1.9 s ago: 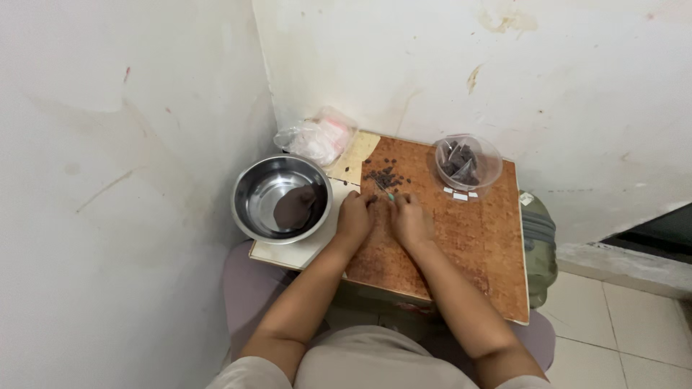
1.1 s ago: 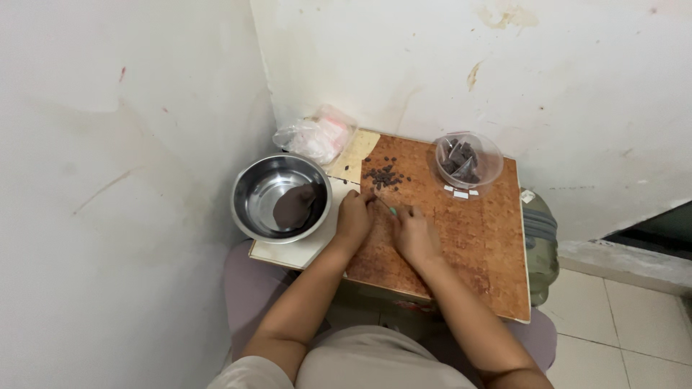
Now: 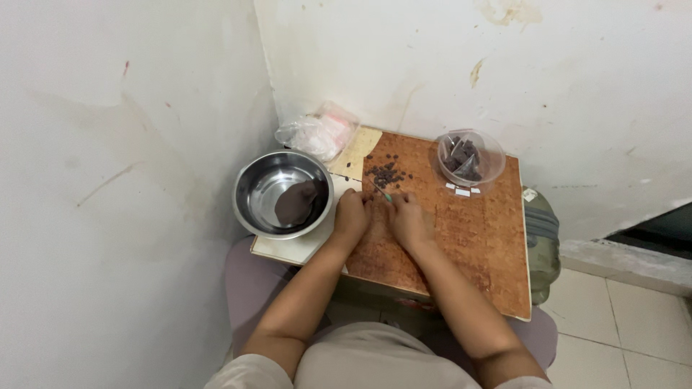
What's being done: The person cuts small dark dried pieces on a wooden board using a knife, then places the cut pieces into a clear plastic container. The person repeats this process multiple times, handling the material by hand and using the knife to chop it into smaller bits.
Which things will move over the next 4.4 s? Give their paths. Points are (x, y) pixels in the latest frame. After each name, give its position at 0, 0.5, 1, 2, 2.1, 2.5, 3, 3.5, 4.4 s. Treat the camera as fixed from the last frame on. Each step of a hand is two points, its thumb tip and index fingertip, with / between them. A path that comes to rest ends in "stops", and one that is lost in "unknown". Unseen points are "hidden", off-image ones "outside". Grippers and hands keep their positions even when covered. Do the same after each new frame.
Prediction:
teal-handled knife: (388, 199) (383, 204) (444, 207) (454, 217) stops
crumpled translucent plastic bag: (310, 136) (310, 136) (310, 136) (310, 136) (310, 136) (320, 139) (325, 140) (333, 146) (326, 140)
left hand: (369, 202)/(369, 198) (368, 201)/(367, 199) (390, 194)/(393, 187) (311, 177)/(305, 162) (306, 178)/(301, 163) (307, 179)/(300, 165) (310, 178)/(304, 165) (328, 155)/(323, 130) (368, 180)/(361, 167)
right hand: (388, 204)/(392, 200) (383, 210)/(389, 208) (449, 220)/(448, 206) (333, 151)/(323, 140) (324, 148)/(321, 143) (325, 149)/(323, 133) (330, 130)/(331, 127) (347, 141)/(351, 137) (384, 170)/(390, 159)

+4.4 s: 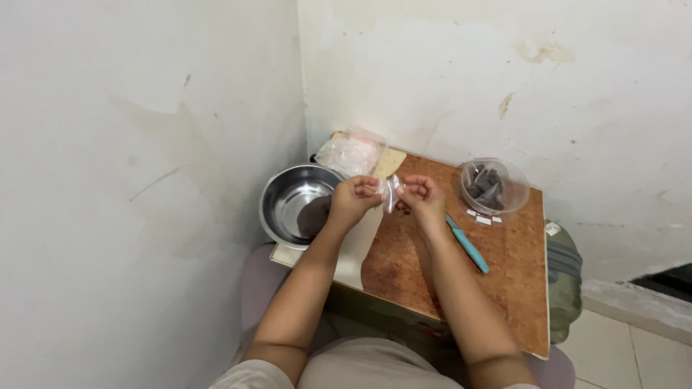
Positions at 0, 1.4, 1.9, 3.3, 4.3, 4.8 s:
small clear zip bag: (390, 193) (402, 196) (402, 197) (400, 209) (403, 224) (408, 219)
left hand: (384, 197)/(378, 184) (342, 160)/(345, 162) (345, 166)/(345, 163) (385, 197)/(387, 182) (396, 219)/(392, 210) (401, 224)/(401, 222)
right hand: (401, 189)/(407, 179) (410, 210)/(414, 203) (409, 211)/(414, 202) (407, 218)/(408, 210) (413, 226)/(425, 215) (406, 228)/(426, 218)

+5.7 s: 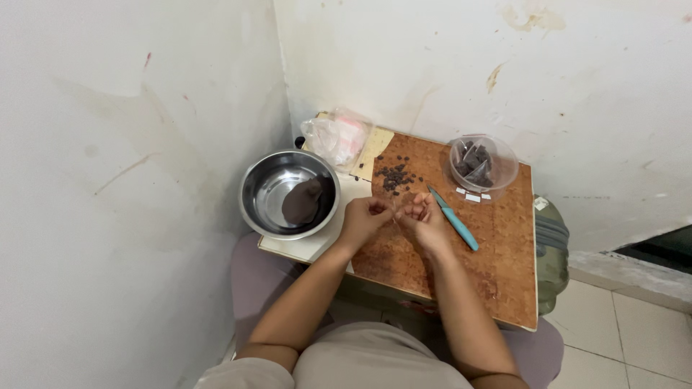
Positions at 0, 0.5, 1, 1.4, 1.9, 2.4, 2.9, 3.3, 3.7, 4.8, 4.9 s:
small clear zip bag: (398, 204) (393, 205) (389, 210) (388, 216) (387, 220) (386, 202) (386, 194) (391, 196) (389, 196) (384, 204) (390, 201)
small dark chopped pieces: (396, 176) (396, 176) (396, 176) (396, 176) (396, 176) (391, 181) (398, 180) (398, 190) (394, 174) stops
left hand: (393, 211)/(392, 212) (394, 218)/(387, 217) (392, 217)/(388, 206) (398, 235)/(402, 201) (396, 230)/(398, 216) (396, 214)/(389, 194) (397, 204)/(386, 188) (399, 204)/(392, 185) (394, 208)/(390, 190) (396, 208)/(394, 195) (396, 206)/(397, 196)
right hand: (399, 215)/(414, 203) (406, 205)/(411, 199) (394, 221)/(396, 210) (402, 215)/(401, 209) (397, 226)/(397, 219) (394, 191)/(391, 170) (404, 182)/(405, 174) (403, 200)/(395, 184) (394, 201)/(396, 180) (397, 217)/(391, 202) (394, 212)/(390, 201)

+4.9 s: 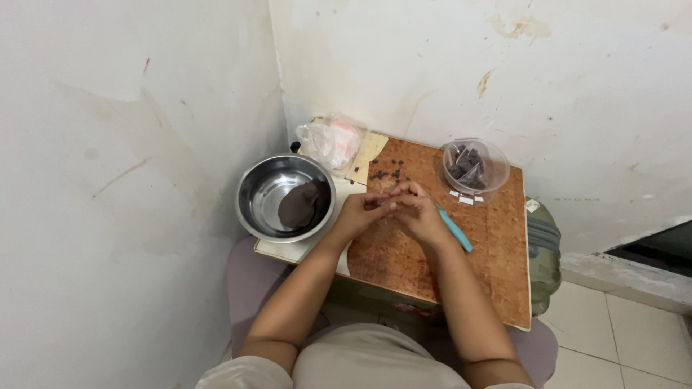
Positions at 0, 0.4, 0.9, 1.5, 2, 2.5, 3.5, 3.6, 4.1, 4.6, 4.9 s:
small clear zip bag: (386, 203) (385, 211) (382, 210) (371, 202) (372, 203) (373, 200) (349, 182) (350, 185) (370, 195) (375, 198) (379, 199)
small dark chopped pieces: (389, 175) (389, 175) (389, 175) (389, 175) (394, 178) (399, 182) (377, 171) (378, 169) (395, 177) (408, 183) (388, 197)
left hand: (393, 208)/(393, 198) (384, 200)/(392, 202) (389, 214)/(386, 202) (382, 209)/(377, 190) (384, 212)/(378, 190) (385, 211)/(377, 187) (362, 187)/(348, 164) (364, 189)/(350, 166) (381, 203)/(370, 178) (387, 205)/(378, 181) (390, 205)/(382, 180)
right hand: (390, 213)/(386, 203) (393, 206)/(394, 200) (390, 215)/(392, 206) (409, 182)/(406, 177) (392, 187)/(396, 179) (395, 188)/(396, 187) (371, 177)/(377, 163) (375, 173)/(378, 166) (393, 183)/(394, 169) (399, 186)/(397, 180) (396, 195)/(387, 186)

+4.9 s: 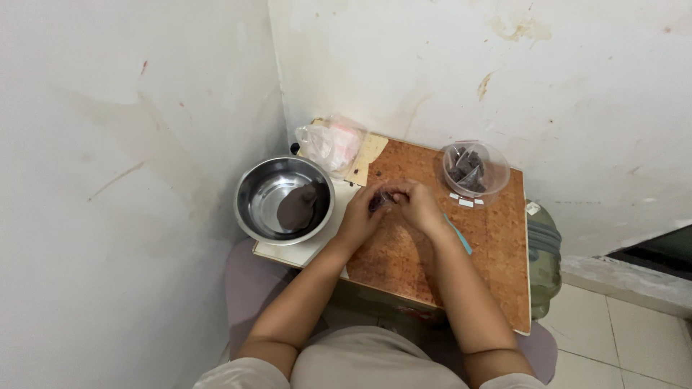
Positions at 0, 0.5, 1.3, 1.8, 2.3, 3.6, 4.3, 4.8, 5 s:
small clear zip bag: (378, 201) (375, 201) (343, 182) (340, 183) (338, 182) (369, 194) (383, 201) (384, 205) (384, 198)
small dark chopped pieces: (387, 199) (373, 203) (339, 186) (337, 186) (335, 186) (366, 197) (381, 202) (383, 211) (383, 200)
left hand: (389, 207)/(381, 182) (387, 208)/(379, 182) (355, 186)/(342, 165) (353, 187)/(338, 165) (351, 186)/(336, 164) (380, 202)/(371, 173) (389, 211)/(385, 184) stops
right hand: (395, 197)/(387, 188) (394, 188)/(388, 192) (394, 185)/(392, 182) (386, 175)/(382, 173) (364, 173)/(362, 170) (386, 191)/(374, 183) (394, 200)/(392, 191) (392, 208)/(388, 197) (395, 200)/(397, 197)

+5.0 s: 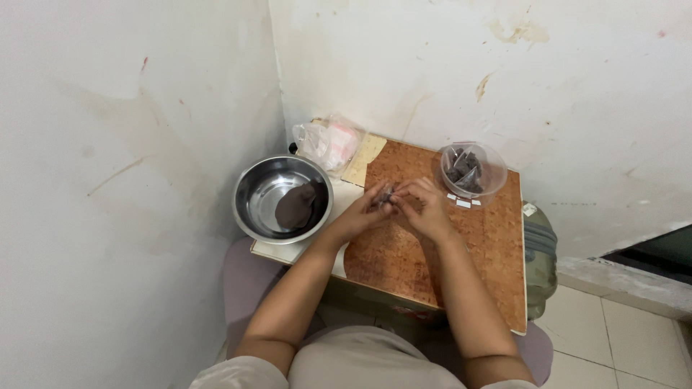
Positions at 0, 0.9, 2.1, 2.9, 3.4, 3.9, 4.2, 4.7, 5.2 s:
small clear zip bag: (383, 198) (389, 196) (501, 165) hidden hidden hidden hidden hidden hidden
large dark brown dough lump: (296, 205) (296, 205) (296, 205) (310, 197) (316, 196) (318, 198) (320, 198) (324, 197) (302, 205)
small dark brown dough piece: hidden hidden hidden hidden hidden (336, 191) (346, 185) (410, 203) hidden
left hand: (387, 207)/(384, 182) (375, 196)/(390, 193) (412, 190)/(417, 183) (322, 209)/(299, 188) (324, 222)/(311, 193) (327, 220)/(314, 198) (325, 218)/(316, 198) (335, 203)/(316, 180) (354, 181)/(344, 164)
right hand: (393, 199)/(396, 196) (403, 189)/(405, 185) (505, 152)/(512, 154) (384, 206)/(386, 200) (324, 205)/(315, 185) (328, 195)/(324, 184) (337, 190)/(335, 181) (409, 205)/(403, 199) (377, 179)/(388, 161)

